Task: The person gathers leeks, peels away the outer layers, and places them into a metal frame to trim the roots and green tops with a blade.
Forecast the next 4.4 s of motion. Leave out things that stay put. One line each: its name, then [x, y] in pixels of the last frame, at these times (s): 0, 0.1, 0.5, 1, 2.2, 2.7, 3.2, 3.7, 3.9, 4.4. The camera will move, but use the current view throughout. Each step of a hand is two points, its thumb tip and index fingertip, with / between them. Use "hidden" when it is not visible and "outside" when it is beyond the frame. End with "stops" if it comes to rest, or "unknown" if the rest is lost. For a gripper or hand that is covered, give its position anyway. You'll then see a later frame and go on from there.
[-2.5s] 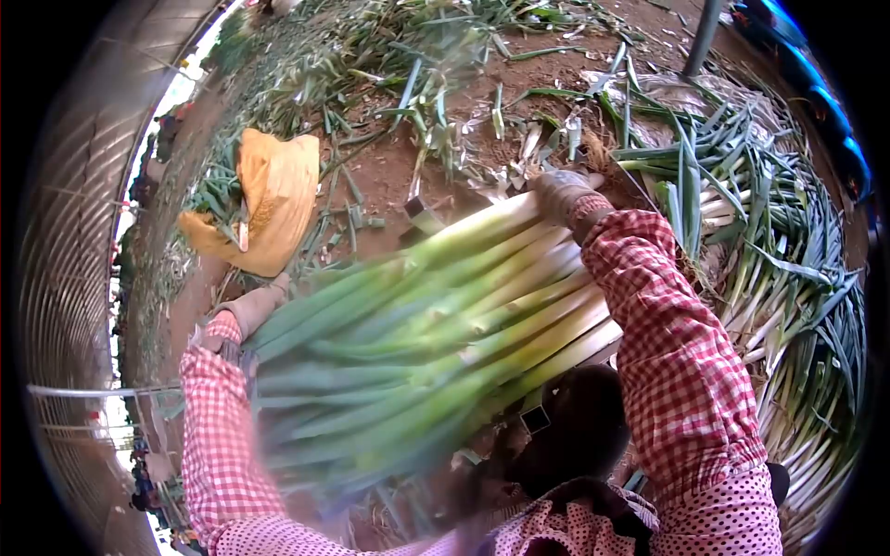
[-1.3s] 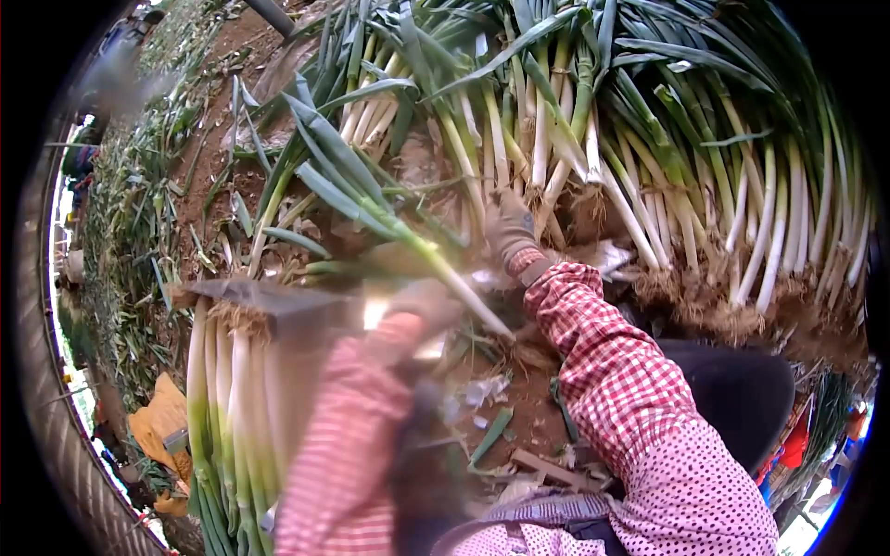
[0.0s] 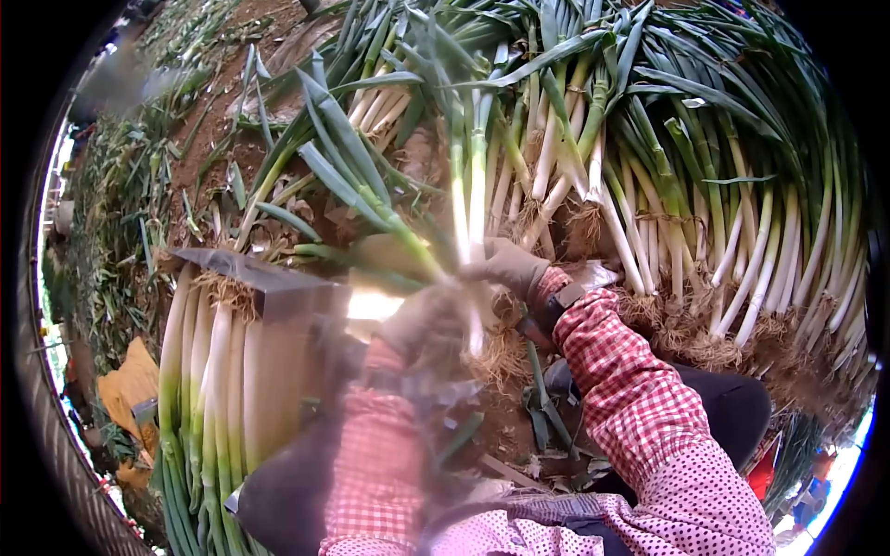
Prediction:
bunch of thick leeks: [466, 156] [454, 172] [377, 149] [372, 176] [366, 144] [373, 153] [394, 170] [496, 335] [503, 294] [512, 285]
left hand: [472, 301]/[474, 297] [469, 300]/[470, 297] [391, 270]/[401, 269] [422, 287]/[429, 275] [342, 248]/[379, 243] [387, 240]/[410, 235] [408, 274]/[428, 277] [506, 430]/[515, 426] [505, 407]/[516, 409] [531, 405]/[535, 398]
right hand: [456, 274]/[453, 266] [442, 287]/[442, 281] [562, 287]/[564, 270] [506, 246]/[517, 237] [450, 206]/[456, 204] [447, 221]/[457, 221] [506, 357]/[499, 333] [516, 425]/[498, 425] [524, 393]/[516, 398] [543, 397]/[541, 403]

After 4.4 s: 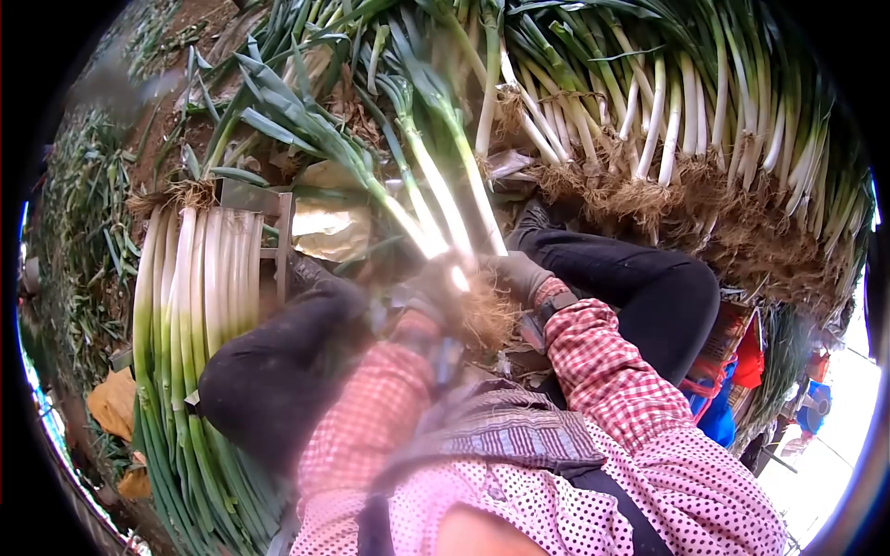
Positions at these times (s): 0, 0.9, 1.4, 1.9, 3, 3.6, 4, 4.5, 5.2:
bunch of thick leeks: [424, 156] [415, 183] [402, 144] [396, 183] [493, 266] hidden [181, 449] [174, 470] [172, 460]
left hand: [466, 261]/[470, 259] [443, 270]/[437, 269] [442, 236]/[446, 230] [439, 269]/[451, 274] [457, 232]/[501, 218] unknown
right hand: [476, 253]/[478, 265] [435, 316]/[441, 315] [456, 271]/[467, 265] [455, 297]/[449, 291] [598, 443]/[618, 390] [336, 393]/[186, 348] [153, 315]/[126, 318] [152, 319]/[130, 323] [135, 355]/[144, 342]

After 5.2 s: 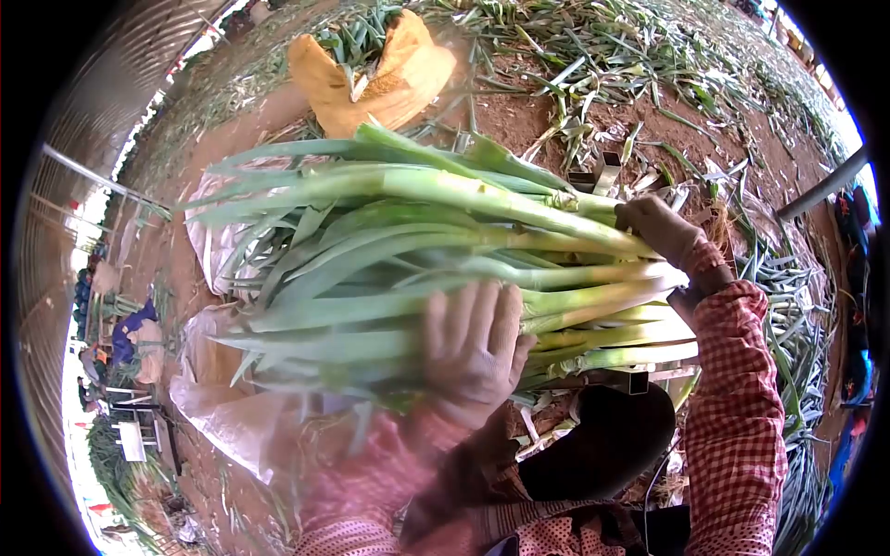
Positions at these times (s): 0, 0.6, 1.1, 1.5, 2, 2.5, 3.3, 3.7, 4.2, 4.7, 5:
bunch of thick leeks: [480, 236] [474, 221] [497, 228] [506, 231] [494, 230] [538, 227] [609, 245] [608, 246] [610, 242] [602, 250] [606, 236]
left hand: [541, 333]/[510, 288] [535, 328]/[511, 287] [473, 220]/[455, 210] [472, 227]/[458, 222] [403, 186]/[391, 197] [467, 146]/[471, 79] [621, 250]/[610, 219] [567, 326]/[573, 270] [565, 315]/[566, 251] [586, 298]/[600, 234] [576, 289]/[596, 231]
right hand: [617, 209]/[623, 224] [623, 212]/[611, 212] [614, 211]/[610, 215] [606, 210]/[619, 218] [606, 214]/[617, 212] [608, 212]/[614, 212] [667, 298]/[677, 255] [684, 290]/[686, 282] [686, 282]/[682, 258] [712, 302]/[715, 267] [720, 274]/[717, 257]

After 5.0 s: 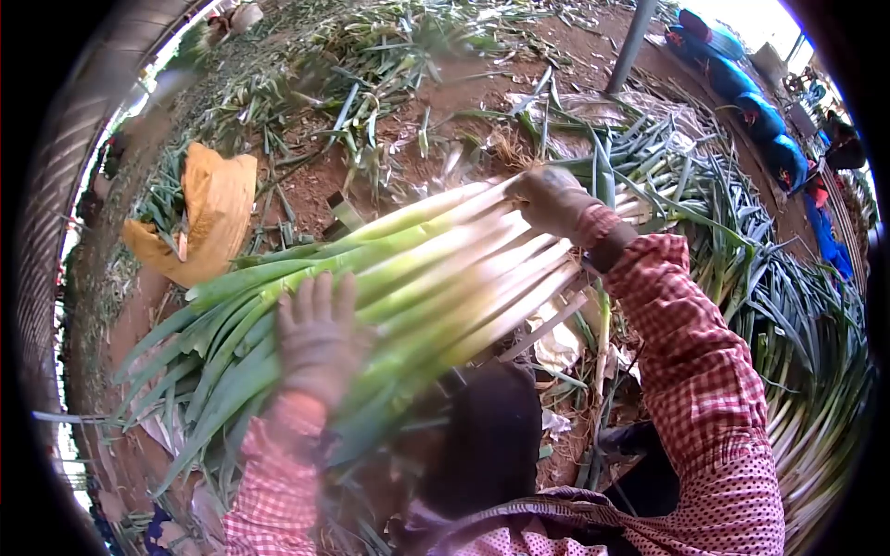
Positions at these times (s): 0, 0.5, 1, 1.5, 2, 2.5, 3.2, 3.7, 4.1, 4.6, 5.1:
bunch of thick leeks: [355, 271] [344, 267] [347, 269] [345, 267] [344, 268] [350, 264] [321, 290] stops
left hand: [367, 328]/[347, 273] [357, 314]/[344, 259] [360, 312]/[345, 262] [359, 303]/[349, 276] [369, 312]/[361, 287] [386, 324]/[372, 300] [343, 299]/[344, 269] [346, 290]/[347, 261] [348, 403]/[280, 364] [195, 477]/[162, 441] [137, 397]/[129, 368]
right hand: [517, 207]/[507, 192] [492, 182]/[490, 186] [494, 214]/[495, 216] [483, 238]/[502, 227] [454, 226]/[468, 228] [450, 243]/[438, 233] [507, 237]/[507, 183] [467, 246]/[480, 200] stops

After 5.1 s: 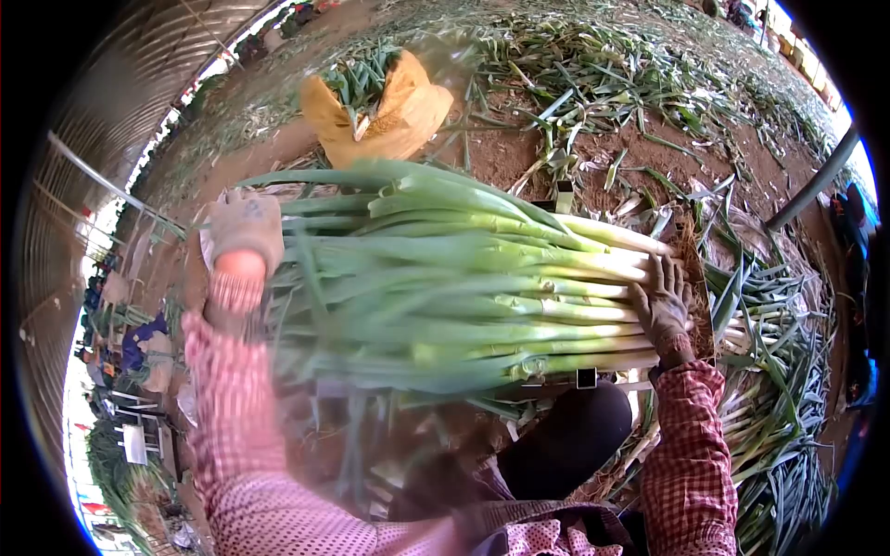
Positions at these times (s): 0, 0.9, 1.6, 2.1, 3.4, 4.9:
left hand: [282, 218]/[291, 190] [659, 225]/[645, 222] [528, 292]/[525, 257] [531, 313]/[516, 276] [530, 318]/[517, 276] [530, 338]/[526, 321]

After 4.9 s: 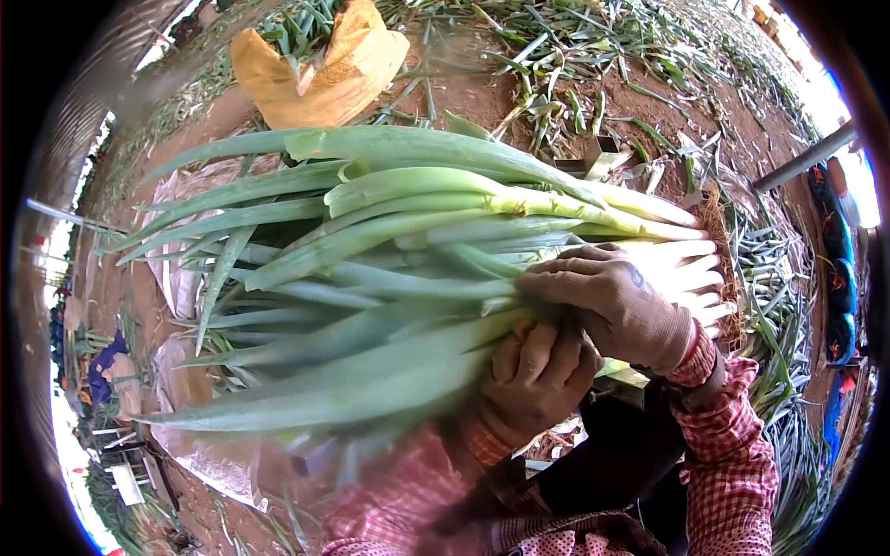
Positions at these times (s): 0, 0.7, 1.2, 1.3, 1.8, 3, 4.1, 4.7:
small bunch of two leeks: hidden hidden hidden hidden [757, 421] [730, 379] [688, 420] [692, 453]
left hand: [589, 358]/[585, 339] [567, 291]/[568, 280] [548, 276]/[561, 272] [552, 280]/[564, 278] [671, 323]/[670, 305] [706, 438]/[699, 443] [652, 485]/[630, 481] [681, 493]/[680, 489]
right hand: [572, 302]/[530, 279] [674, 265]/[677, 233] [713, 312]/[715, 286] [712, 380]/[712, 366] [612, 501]/[608, 494] [696, 464]/[690, 449] [653, 488]/[643, 480] [645, 549]/[649, 539]

